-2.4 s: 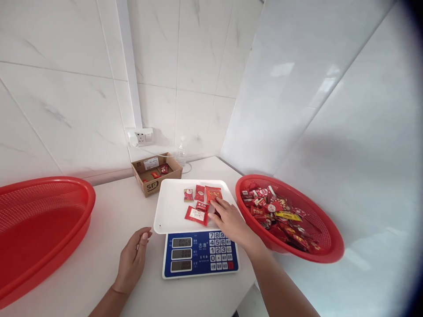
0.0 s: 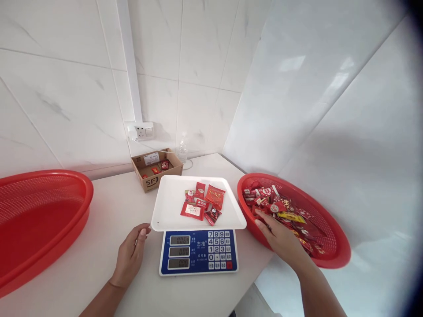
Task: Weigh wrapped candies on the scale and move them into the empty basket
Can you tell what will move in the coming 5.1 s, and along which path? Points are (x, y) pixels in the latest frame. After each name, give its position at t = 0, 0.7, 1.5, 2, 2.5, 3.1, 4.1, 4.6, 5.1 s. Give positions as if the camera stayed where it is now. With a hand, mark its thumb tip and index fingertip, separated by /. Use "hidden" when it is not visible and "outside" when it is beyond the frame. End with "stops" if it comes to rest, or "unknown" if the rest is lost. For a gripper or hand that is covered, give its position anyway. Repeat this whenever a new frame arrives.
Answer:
slim red candy with white print: (201, 203) (201, 203) (201, 203) (199, 202) (199, 201) (247, 198) (211, 227) (188, 220) (194, 218)
right hand: (258, 219)/(255, 210) (256, 221)/(254, 215) (214, 215)/(207, 210) (202, 202)/(198, 203) (200, 205)/(194, 199) (246, 199)/(247, 195) (207, 222)/(200, 218) (188, 220)/(183, 221) (193, 216)/(189, 219)

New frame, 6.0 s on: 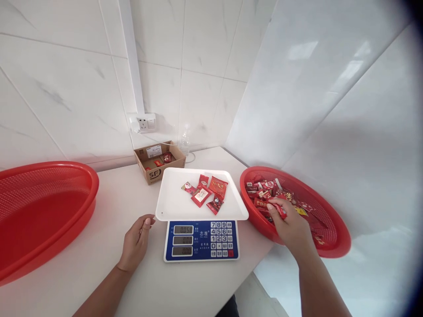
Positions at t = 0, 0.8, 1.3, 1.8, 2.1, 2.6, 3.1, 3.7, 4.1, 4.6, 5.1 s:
red oval plastic basket: (40, 215) (40, 215) (40, 215) (52, 225) (65, 237) stops
small red and white candy: (188, 188) (188, 188) (188, 188) (188, 188) (188, 188) (193, 193) (163, 209) (109, 239) stops
red candy with round logo: (204, 181) (204, 181) (204, 181) (204, 181) (204, 181) (204, 181) (204, 181) (204, 181) (204, 181) (175, 175) (127, 194)
slim red candy with white print: (279, 209) (261, 203) hidden hidden hidden hidden hidden hidden hidden hidden hidden
right hand: (268, 204)/(268, 202) (264, 208)/(258, 203) (264, 208)/(257, 203) (264, 209)/(257, 204) stops

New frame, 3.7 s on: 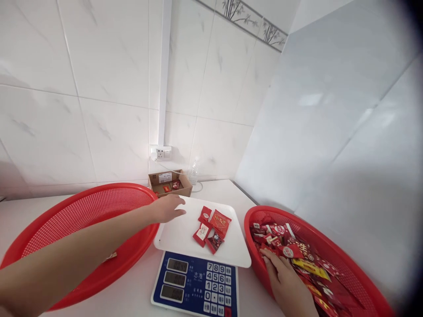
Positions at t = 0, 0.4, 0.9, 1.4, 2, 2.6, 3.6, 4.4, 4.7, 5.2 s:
large orange-red candy packet: (220, 222) (220, 222) (220, 222) (220, 222) (220, 222) (220, 222) (220, 222) (223, 223) (223, 223) (147, 222)
red candy packet with white label: (202, 232) (202, 232) (202, 232) (202, 232) (197, 222) (136, 211) hidden hidden hidden (122, 237)
red candy with round logo: (205, 215) (208, 213) (181, 202) (137, 211) stops
dark red patterned candy: (214, 240) (214, 240) (214, 240) (214, 240) (214, 240) (214, 240) (203, 237) (119, 233) stops
left hand: (185, 210)/(184, 205) (209, 211)/(207, 206) (182, 196)/(188, 191) (190, 222)/(190, 217) (203, 218)/(199, 218) (146, 205)/(138, 213) (201, 232)/(205, 229) (222, 221)/(218, 214) (223, 220)/(221, 211) (149, 228)/(154, 210)

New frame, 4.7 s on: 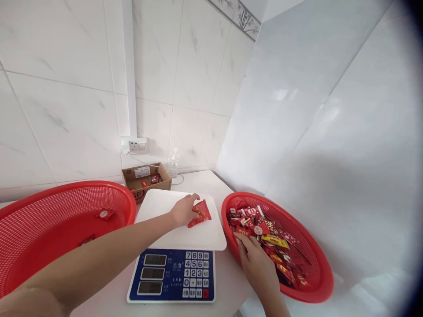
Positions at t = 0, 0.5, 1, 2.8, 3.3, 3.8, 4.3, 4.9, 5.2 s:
large orange-red candy packet: (200, 213) (108, 224) (28, 243) stops
small red and gold candy: hidden hidden hidden hidden hidden (235, 211) (185, 217) (185, 217) (173, 223)
small red candy: hidden hidden hidden hidden hidden (245, 219) (198, 215) (192, 215) (191, 216)
left hand: (200, 211)/(199, 202) (115, 229)/(123, 210) (76, 268)/(93, 250) unknown
right hand: (242, 241)/(234, 234) (240, 243)/(235, 236) (241, 241)/(235, 232) (246, 226)/(240, 221) (253, 214)/(253, 215) (238, 209)/(240, 210) (195, 207)/(193, 205) (192, 216)/(186, 210) (183, 226)/(175, 222)

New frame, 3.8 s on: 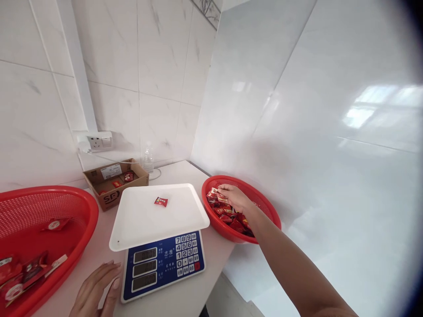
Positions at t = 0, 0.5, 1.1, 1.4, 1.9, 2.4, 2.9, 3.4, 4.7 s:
small red and gold candy: (214, 193) (170, 208) (169, 208) (160, 217) (156, 218) stops
small red candy: (222, 197) (182, 203) (176, 205) (175, 206) (174, 209) (165, 215) stops
right hand: (216, 190)/(218, 191) (178, 197)/(176, 196) (176, 205)/(170, 202) (169, 217)/(160, 215) (174, 211)/(170, 211) (162, 212)/(159, 204) (169, 206)/(164, 199) (227, 212)/(222, 204) (219, 194)/(217, 199)

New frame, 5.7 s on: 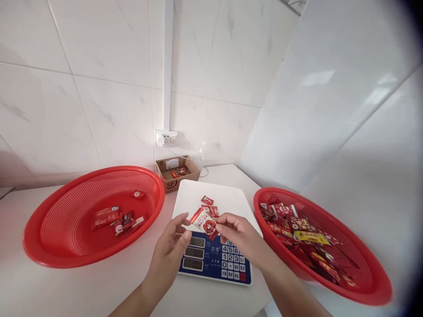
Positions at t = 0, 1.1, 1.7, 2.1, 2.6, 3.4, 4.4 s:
small red candy: (214, 211) (214, 211) (214, 211) (214, 211) (215, 215) (217, 251) (194, 247)
white and red candy packet: (205, 224) (213, 231) (229, 197) (224, 206) stops
left hand: (189, 232)/(189, 220) (208, 232)/(205, 221) (192, 229)/(193, 222) (192, 232)/(192, 227) (193, 233)/(192, 228) (220, 248)/(218, 242) (202, 244)/(198, 237)
right hand: (214, 223)/(215, 229) (218, 233)/(214, 222) (232, 200)/(229, 197) (227, 213)/(217, 205) (215, 222)/(213, 216) (243, 239)/(236, 226) (302, 211)/(295, 206)

